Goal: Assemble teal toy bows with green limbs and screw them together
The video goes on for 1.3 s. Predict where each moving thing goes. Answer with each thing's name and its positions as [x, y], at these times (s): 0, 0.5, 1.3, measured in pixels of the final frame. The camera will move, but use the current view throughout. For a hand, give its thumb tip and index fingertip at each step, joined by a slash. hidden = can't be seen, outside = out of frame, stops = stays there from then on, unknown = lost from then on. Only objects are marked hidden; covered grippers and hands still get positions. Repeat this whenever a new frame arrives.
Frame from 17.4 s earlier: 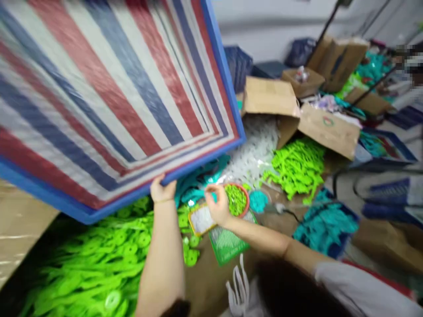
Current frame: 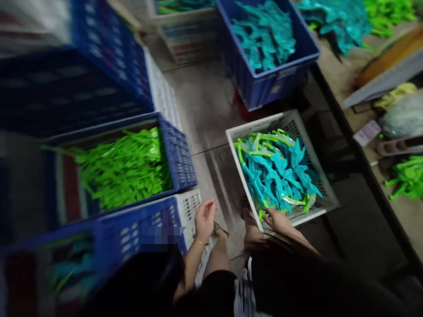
bunch of teal and green toy bows: [279, 174] [284, 168] [290, 165]
left hand: [217, 204]/[214, 201] [273, 177]/[272, 178] [287, 172]/[285, 175]
right hand: [264, 218]/[263, 212] [295, 176]/[302, 170] [297, 173]/[293, 173]

